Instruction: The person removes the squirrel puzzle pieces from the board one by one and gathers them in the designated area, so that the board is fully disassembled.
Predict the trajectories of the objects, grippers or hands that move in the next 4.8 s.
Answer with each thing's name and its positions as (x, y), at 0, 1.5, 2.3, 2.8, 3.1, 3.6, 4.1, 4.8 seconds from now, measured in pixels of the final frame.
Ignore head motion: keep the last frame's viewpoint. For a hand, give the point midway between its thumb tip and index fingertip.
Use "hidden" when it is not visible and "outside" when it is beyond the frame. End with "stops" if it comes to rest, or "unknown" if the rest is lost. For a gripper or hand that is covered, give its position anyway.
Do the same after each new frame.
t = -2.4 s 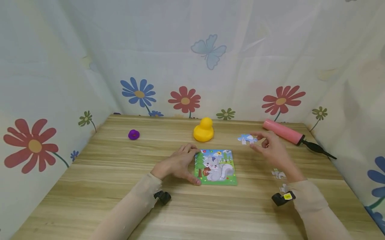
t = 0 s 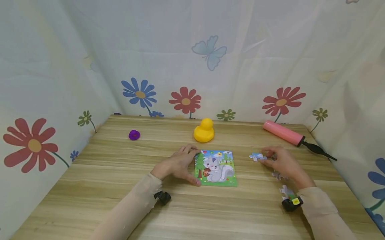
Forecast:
right hand: (255, 154) (226, 142) (212, 158) (209, 164) (209, 165) (210, 164) (211, 163) (212, 162)

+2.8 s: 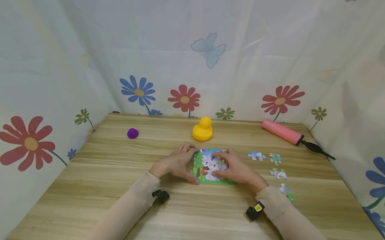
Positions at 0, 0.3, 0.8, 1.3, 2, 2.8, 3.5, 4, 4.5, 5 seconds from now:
white squirrel face puzzle piece: (213, 164) (213, 164) (213, 163) (214, 163) (214, 162) (221, 153) (252, 144) (265, 148) (264, 161) (260, 170)
right hand: (208, 163) (208, 164) (209, 163) (210, 162) (211, 160) (216, 150) (246, 142) (260, 147) (258, 158) (254, 166)

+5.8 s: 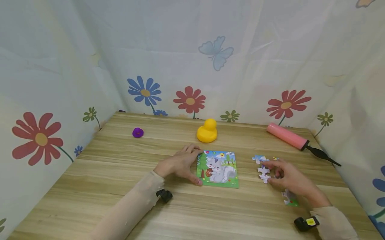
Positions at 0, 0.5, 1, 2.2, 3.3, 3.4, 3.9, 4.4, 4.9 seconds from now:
right hand: (258, 171) (257, 171) (258, 170) (240, 151) (215, 166) (214, 167) (212, 174) stops

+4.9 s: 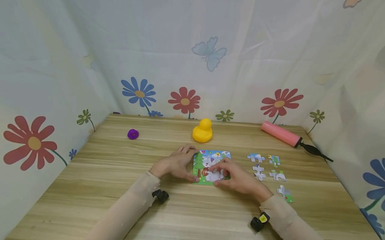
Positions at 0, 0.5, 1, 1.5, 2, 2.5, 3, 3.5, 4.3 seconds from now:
white squirrel body puzzle piece: (214, 176) (214, 175) (214, 175) (215, 173) (223, 162) (240, 152) (258, 155) (265, 171) (263, 191)
right hand: (207, 176) (208, 175) (208, 174) (209, 172) (218, 162) (234, 152) (251, 154) (257, 169) (255, 190)

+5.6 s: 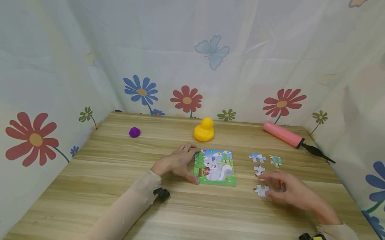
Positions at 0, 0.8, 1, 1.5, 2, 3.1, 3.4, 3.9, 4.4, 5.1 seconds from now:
right hand: (255, 184) (239, 150) (231, 147) (214, 141) (208, 147) (203, 159) (203, 160) (203, 160) (204, 157) (204, 155)

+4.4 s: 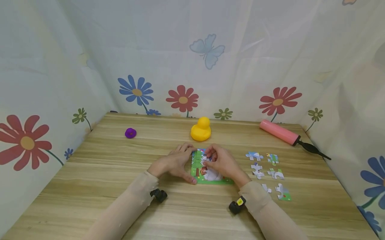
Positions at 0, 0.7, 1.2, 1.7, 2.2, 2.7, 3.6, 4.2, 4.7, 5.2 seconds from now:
green treetop corner puzzle piece: (200, 155) (200, 156) (200, 156) (201, 157) (217, 144) (236, 140) (240, 151) (238, 156) stops
right hand: (201, 157) (201, 155) (201, 158) (201, 157) (215, 144) (232, 140) (236, 150) (234, 154) (234, 154) (234, 144)

